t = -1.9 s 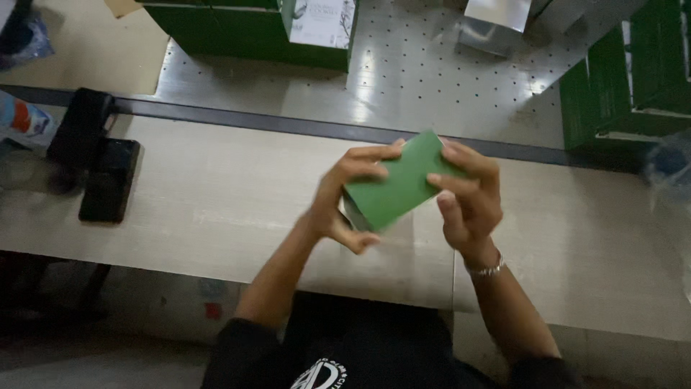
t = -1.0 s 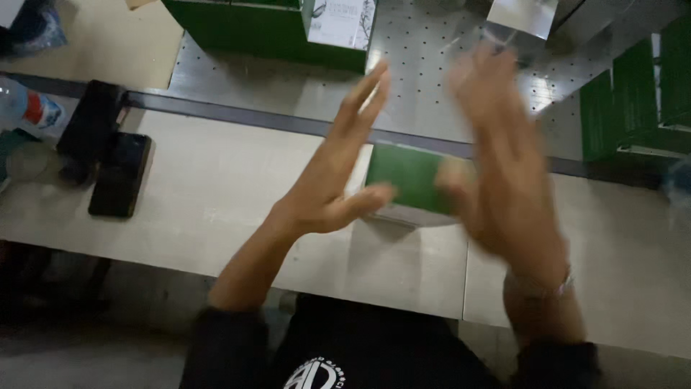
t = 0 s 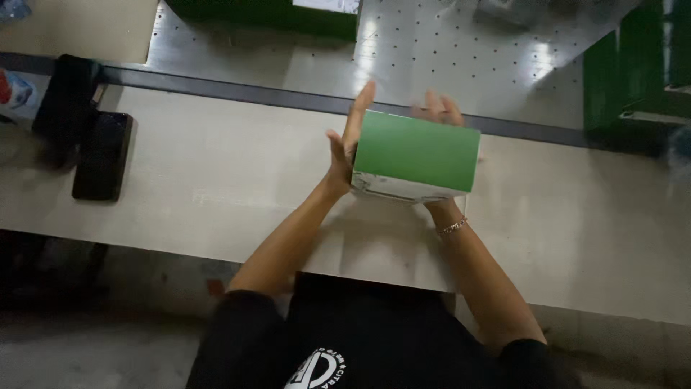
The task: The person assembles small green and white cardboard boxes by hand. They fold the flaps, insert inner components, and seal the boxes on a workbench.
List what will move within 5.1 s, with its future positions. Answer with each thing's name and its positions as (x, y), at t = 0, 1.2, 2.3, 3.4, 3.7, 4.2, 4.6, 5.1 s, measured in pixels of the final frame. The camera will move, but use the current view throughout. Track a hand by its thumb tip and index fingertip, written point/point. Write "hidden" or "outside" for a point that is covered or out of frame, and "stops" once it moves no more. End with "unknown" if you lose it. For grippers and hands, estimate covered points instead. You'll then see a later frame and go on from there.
green and white cookie box: (416, 158) (401, 153) (406, 154) (404, 160) (405, 154) (404, 144) (405, 156) (414, 164)
left hand: (335, 141)/(370, 85) (340, 190)/(343, 103) (336, 156)/(350, 79) (341, 139)/(354, 105) (349, 73)/(379, 25) (358, 90)/(374, 65) (345, 194)/(351, 133) (377, 220)/(373, 169)
right hand: (468, 166)/(441, 111) (495, 172)/(458, 90) (476, 148)/(456, 84) (423, 149)/(422, 121) (492, 100)/(455, 26) (447, 124)/(401, 84) (427, 185)/(412, 153) (410, 219)/(421, 175)

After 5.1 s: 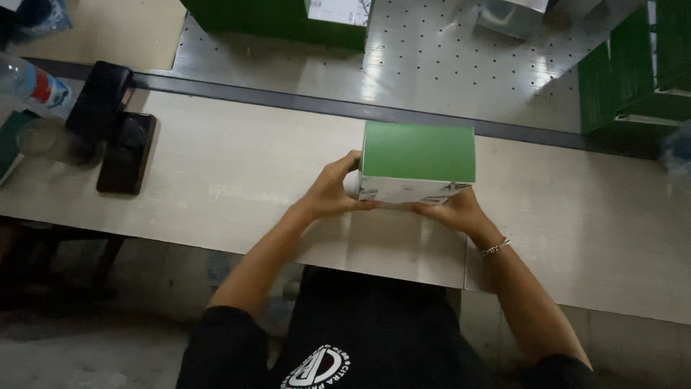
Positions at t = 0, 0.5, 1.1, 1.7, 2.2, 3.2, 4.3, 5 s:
green and white cookie box: (417, 162) (418, 164) (417, 158) (407, 143) (408, 151) (540, 43) (482, 168) (465, 174)
taped brown cardboard block: hidden hidden hidden hidden hidden (389, 163) (322, 125) (322, 125)
silver inner sleeve: (352, 186) (352, 180) (352, 174) (389, 188) (386, 192) (422, 131) (487, 224) (507, 161)
left hand: (382, 212)/(379, 163) (373, 212)/(373, 160) (380, 201)/(378, 153) (382, 198)/(378, 136) (372, 199)/(373, 148) (383, 186)/(372, 130) (434, 221)/(458, 165) (442, 214)/(442, 136)
right hand: (412, 216)/(423, 174) (418, 220)/(428, 178) (402, 212)/(408, 182) (410, 200)/(414, 171) (408, 203)/(413, 169) (502, 123)/(596, 105) (555, 193)/(551, 129) (502, 216)/(555, 150)

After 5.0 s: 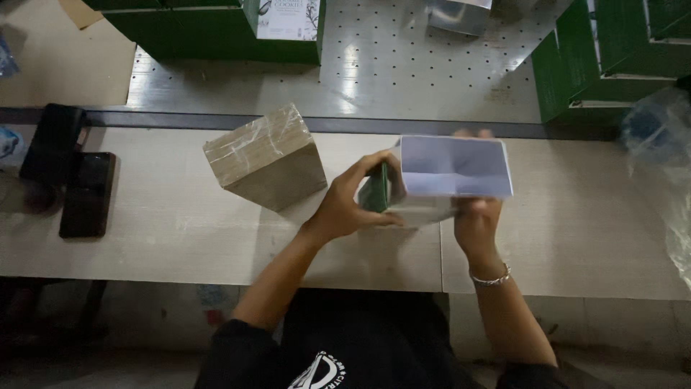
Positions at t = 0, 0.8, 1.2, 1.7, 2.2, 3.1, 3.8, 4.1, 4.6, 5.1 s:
green and white cookie box: (416, 189) (392, 164) (377, 156) (388, 145) (391, 139) (397, 223) (411, 217) (401, 202) (428, 180) outside
silver inner sleeve: (453, 173) (464, 194) (445, 190) (449, 184) (445, 184) (409, 148) (446, 140) (410, 104) (421, 98) outside
left hand: (401, 229)/(390, 153) (434, 197)/(439, 172) (423, 203)/(430, 146) (438, 206)/(447, 141) (414, 171)/(434, 147) (358, 168)/(360, 145) (369, 211)/(382, 190) (381, 205)/(382, 194) (381, 237)/(378, 204) (311, 249)/(306, 236)
right hand: (452, 229)/(496, 157) (421, 232)/(428, 211) (428, 238)/(447, 219) (436, 218)/(437, 189) (418, 227)/(426, 218) (454, 188)/(435, 181) (427, 206)/(457, 183) (466, 230)/(470, 175) (448, 209)/(453, 174) (357, 18)/(372, 6)

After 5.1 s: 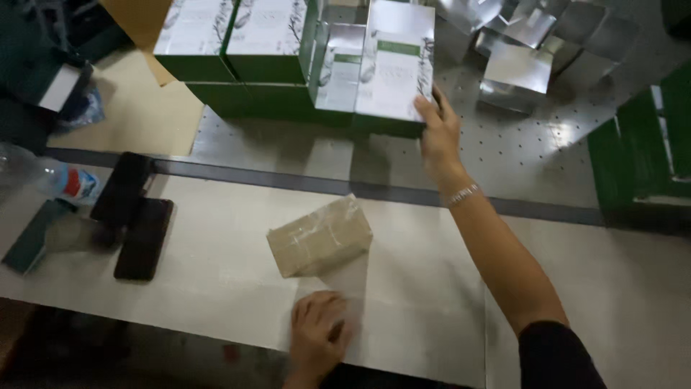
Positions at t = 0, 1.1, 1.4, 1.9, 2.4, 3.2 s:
green and white cookie box: (394, 78) (347, 59) (343, 75) stops
taped brown cardboard block: (320, 238) (320, 238) (324, 238) (364, 230) (467, 242) (489, 298)
silver inner sleeve: (401, 18) (353, 10) (356, 12) (356, 12) (356, 12) hidden
silver inner sleeve: (514, 77) (514, 77) (514, 77) (514, 78) (589, 163) (477, 305)
left hand: (351, 322)/(347, 308) (355, 319)/(351, 302) (328, 296)/(285, 267) (360, 266)/(353, 256) (427, 283)/(400, 214) (431, 351)/(432, 282)
right hand: (420, 106)/(433, 91) (367, 77)/(378, 68) (403, 89)/(414, 84) (533, 84)/(531, 91) (566, 215)/(602, 191) (479, 350)/(516, 303)

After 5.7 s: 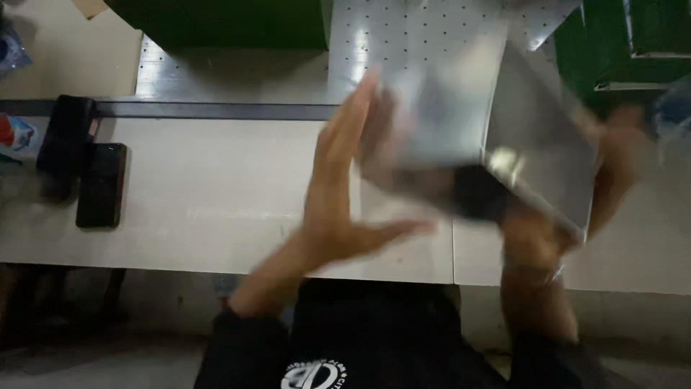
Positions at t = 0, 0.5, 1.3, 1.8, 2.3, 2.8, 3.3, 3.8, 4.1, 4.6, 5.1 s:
taped brown cardboard block: (411, 138) (411, 138) (413, 129) (279, 168) (268, 158) (268, 152) stops
silver inner sleeve: (486, 135) (438, 56) (400, 165) (324, 180) (313, 177) (322, 164) stops
green and white cookie box: outside outside outside outside outside (417, 165) (431, 187) (430, 182) (429, 186) (421, 154) (427, 149)
left hand: (437, 232)/(366, 112) (399, 102)/(362, 42) (383, 186)/(368, 135) (321, 200)/(302, 195) (320, 220)/(269, 206) (390, 191)/(365, 150) (407, 228)/(403, 176) (426, 228)/(425, 187) (417, 230)/(426, 188) (415, 180)/(422, 150) (420, 172)/(429, 137)
right hand: (518, 228)/(596, 154) (499, 34)/outside (408, 180)/(431, 183) (420, 180)/(427, 139) outside (415, 239)/(456, 193) (432, 241)/(434, 234) (418, 241)/(424, 231) (413, 247)/(418, 235) (417, 219)/(424, 202) (426, 207)/(435, 207)

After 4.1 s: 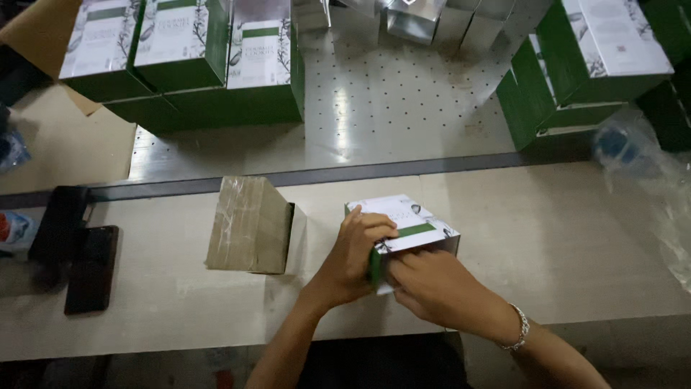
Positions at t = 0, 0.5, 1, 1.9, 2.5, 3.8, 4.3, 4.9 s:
green and white cookie box: (402, 236) (387, 207) (392, 203) (369, 215) (379, 220) (404, 239) (382, 210) (373, 214)
left hand: (395, 280)/(395, 241) (385, 234)/(386, 207) (389, 226)/(391, 196) (386, 275)/(396, 186) (393, 279)/(393, 183) (393, 277)/(369, 212) (388, 252)/(382, 220) (380, 250)/(372, 213)
right hand: (396, 296)/(399, 283) (395, 269)/(399, 252) (400, 257)/(407, 257) (402, 256)/(397, 249) (405, 259)/(395, 250) (427, 240)/(397, 234) (390, 282)/(392, 263) (396, 264)/(401, 266)

